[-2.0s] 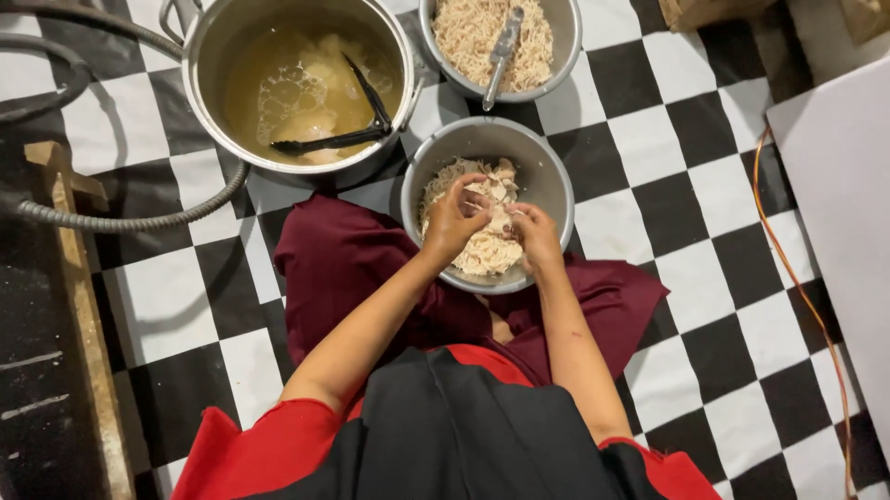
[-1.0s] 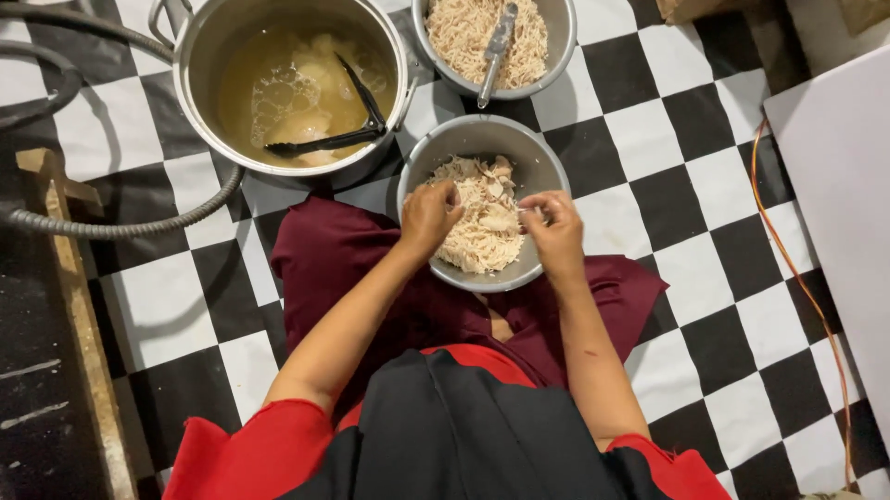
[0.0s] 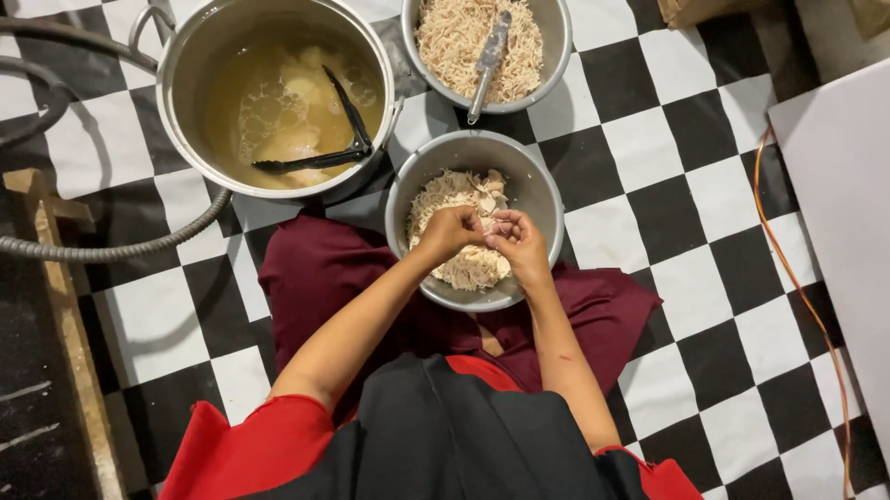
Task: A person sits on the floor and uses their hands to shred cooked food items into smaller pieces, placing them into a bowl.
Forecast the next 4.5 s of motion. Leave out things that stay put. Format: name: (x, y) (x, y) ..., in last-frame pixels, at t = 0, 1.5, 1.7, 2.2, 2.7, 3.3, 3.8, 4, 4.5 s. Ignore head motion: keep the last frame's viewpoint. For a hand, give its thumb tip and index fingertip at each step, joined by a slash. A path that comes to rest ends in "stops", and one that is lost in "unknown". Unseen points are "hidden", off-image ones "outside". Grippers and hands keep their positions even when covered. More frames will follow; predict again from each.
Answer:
left hand: (491, 245)/(482, 236) (491, 238)/(482, 227) (488, 236)/(484, 223) (484, 227)/(482, 218) (487, 224)/(487, 217) (491, 233)/(489, 225) (488, 234)/(488, 224) (489, 232)/(489, 228) (479, 225)/(479, 220)
right hand: (487, 240)/(498, 215) (488, 231)/(491, 217) (492, 230)/(496, 215) (488, 232)/(491, 218) (514, 229)/(514, 208) (502, 232)/(505, 224) (503, 234)/(505, 224) (492, 237)/(502, 220) (502, 226)/(504, 219)

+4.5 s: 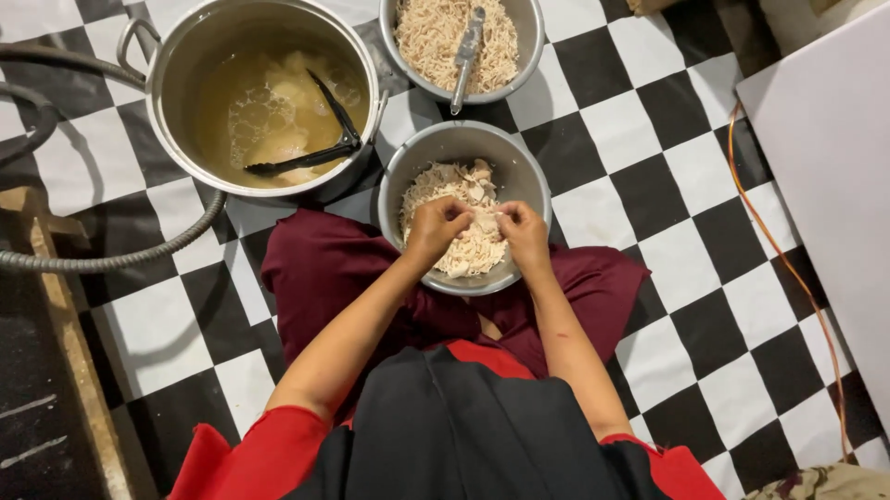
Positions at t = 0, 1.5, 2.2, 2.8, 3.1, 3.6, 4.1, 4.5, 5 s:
left hand: (471, 218)/(471, 213) (473, 225)/(472, 213) (472, 222)/(470, 196) (474, 225)/(473, 198) (473, 224)/(468, 193) (476, 219)/(465, 185) (477, 217)/(462, 182) (485, 229)/(480, 219) (478, 230)/(474, 221)
right hand: (494, 218)/(496, 211) (508, 222)/(495, 214) (475, 223)/(485, 211) (483, 227)/(485, 208) (483, 227)/(485, 218) (480, 225)/(483, 207) (480, 219)/(482, 209) (502, 208)/(504, 205) (520, 196)/(519, 193)

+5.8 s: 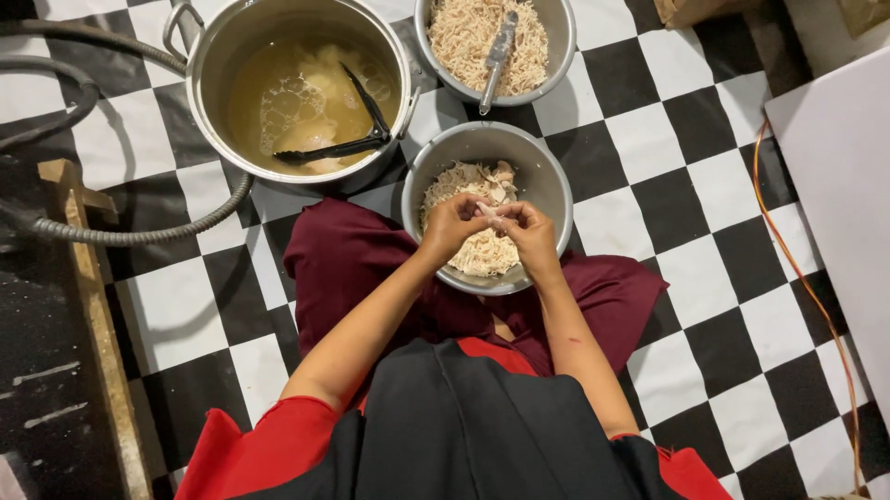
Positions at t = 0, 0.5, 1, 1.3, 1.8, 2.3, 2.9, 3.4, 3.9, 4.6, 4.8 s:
left hand: (492, 225)/(489, 202) (492, 222)/(489, 217) (490, 219)/(487, 211) (487, 219)/(484, 202) (484, 215)/(478, 186) (485, 219)/(476, 183) (465, 218)/(468, 203) (476, 222)/(473, 218) (471, 219)/(480, 212) (490, 220)/(486, 213) (493, 225)/(490, 219)
right hand: (493, 222)/(498, 212) (494, 220)/(503, 204) (496, 221)/(501, 206) (503, 220)/(513, 200) (519, 215)/(531, 195) (511, 215)/(505, 204) (479, 242)/(481, 237) (503, 219)/(501, 211) (500, 221)/(502, 217) (494, 221)/(500, 209) (501, 220)/(501, 203)

